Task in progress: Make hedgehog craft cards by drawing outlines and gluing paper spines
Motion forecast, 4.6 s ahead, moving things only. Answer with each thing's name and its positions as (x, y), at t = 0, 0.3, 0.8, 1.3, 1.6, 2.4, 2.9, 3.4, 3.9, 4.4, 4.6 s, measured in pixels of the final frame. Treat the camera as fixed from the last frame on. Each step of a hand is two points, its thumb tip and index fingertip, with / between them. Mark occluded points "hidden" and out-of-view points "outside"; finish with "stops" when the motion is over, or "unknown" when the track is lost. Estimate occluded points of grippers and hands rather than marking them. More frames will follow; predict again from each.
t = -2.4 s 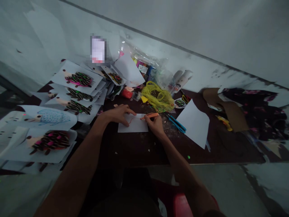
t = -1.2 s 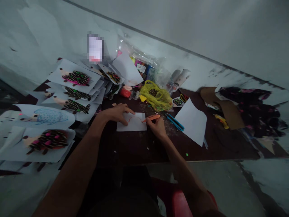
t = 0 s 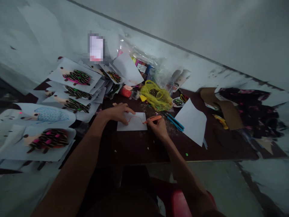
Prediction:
orange marker pen: (153, 119) (153, 119) (153, 120) (136, 118) (133, 118) (133, 118) (133, 119) (134, 120) (136, 119) (138, 120) (139, 120)
left hand: (127, 124)/(134, 115) (127, 124)/(134, 115) (125, 123)/(133, 115) (120, 118)/(131, 113) (120, 118)/(131, 113) (121, 119)/(131, 113) (120, 123)/(129, 114) (120, 125)/(128, 116) (123, 127)/(129, 117) stops
right hand: (148, 119)/(146, 122) (148, 119)/(147, 122) (147, 119)/(146, 122) (130, 119)/(128, 122) (126, 119)/(124, 122) (126, 119)/(124, 123) (126, 119)/(124, 122) (128, 121)/(126, 124) (129, 121)/(127, 123) (132, 121)/(131, 124) (133, 121)/(131, 124)

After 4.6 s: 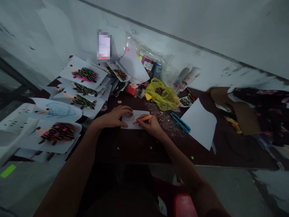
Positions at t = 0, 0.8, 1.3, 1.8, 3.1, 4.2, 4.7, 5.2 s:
orange marker pen: (143, 119) (145, 120) (149, 119) (152, 118) (156, 117) (152, 119) (154, 119) (156, 117)
right hand: (137, 120)/(135, 122) (140, 120)/(138, 123) (143, 120)/(141, 123) (146, 119)/(145, 121) (150, 117)/(150, 120) (145, 120)/(144, 123) (149, 120)/(147, 122) (151, 118)/(150, 121)

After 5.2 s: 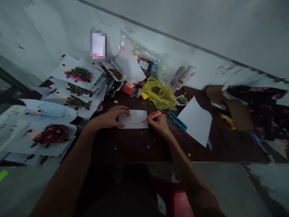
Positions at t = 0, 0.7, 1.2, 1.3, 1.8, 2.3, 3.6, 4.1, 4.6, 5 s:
orange marker pen: (153, 116) (153, 117) (153, 117) (153, 117) (137, 118) (138, 118) (134, 116) (135, 116) (140, 117) (141, 116)
right hand: (148, 117)/(147, 120) (148, 117)/(147, 120) (147, 118)/(147, 121) (147, 118)/(146, 121) (130, 119)/(129, 122) (132, 119)/(131, 122) (127, 118)/(127, 121) (128, 119)/(127, 122) (133, 120)/(133, 123) (134, 119)/(134, 122)

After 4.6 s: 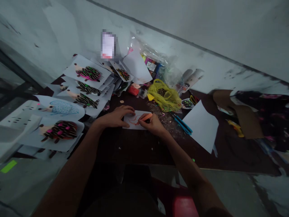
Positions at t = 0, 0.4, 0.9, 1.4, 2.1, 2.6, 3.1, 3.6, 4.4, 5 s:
orange marker pen: (145, 118) (146, 118) (141, 116) (148, 111) (154, 110) (157, 110) (154, 108) (155, 108) (151, 111) (141, 112)
left hand: (129, 125)/(135, 115) (128, 125)/(135, 115) (129, 125)/(135, 116) (126, 115)/(135, 109) (130, 111)/(131, 109) (130, 108)/(132, 108) (131, 107)/(132, 108) (131, 106)/(133, 106) (131, 107)/(132, 106) (128, 111)/(132, 108)
right hand: (138, 121)/(138, 124) (140, 121)/(139, 124) (135, 120)/(133, 123) (141, 109)/(139, 114) (149, 108)/(147, 108) (152, 106)/(149, 104) (148, 107)/(148, 112) (150, 105)/(148, 109) (147, 110)/(144, 111) (137, 111)/(136, 115)

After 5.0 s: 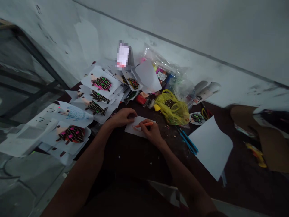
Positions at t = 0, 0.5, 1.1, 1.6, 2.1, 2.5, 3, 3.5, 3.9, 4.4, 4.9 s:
left hand: (132, 120)/(136, 117) (130, 123)/(135, 120) (130, 124)/(135, 120) (130, 124)/(135, 120) (128, 123)/(135, 120) (127, 123)/(135, 119) (128, 123)/(135, 119) (129, 123)/(135, 119) (128, 123)/(135, 120) (129, 124)/(136, 120) (135, 119)/(138, 118)

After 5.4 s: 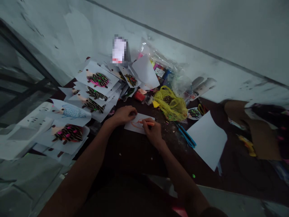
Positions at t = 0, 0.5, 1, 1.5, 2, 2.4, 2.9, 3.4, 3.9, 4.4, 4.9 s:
orange marker pen: (146, 123) (147, 123) (146, 125) (150, 124) (153, 122) (151, 121) (153, 120) (149, 122) stops
right hand: (143, 121)/(140, 123) (144, 121)/(142, 125) (143, 122)/(141, 127) (146, 122)/(143, 127) (150, 118)/(148, 123) (146, 119)/(145, 122) (148, 118)/(145, 120) (144, 120)/(142, 122) (144, 120)/(142, 122) (143, 121)/(141, 123) (142, 121)/(140, 124)

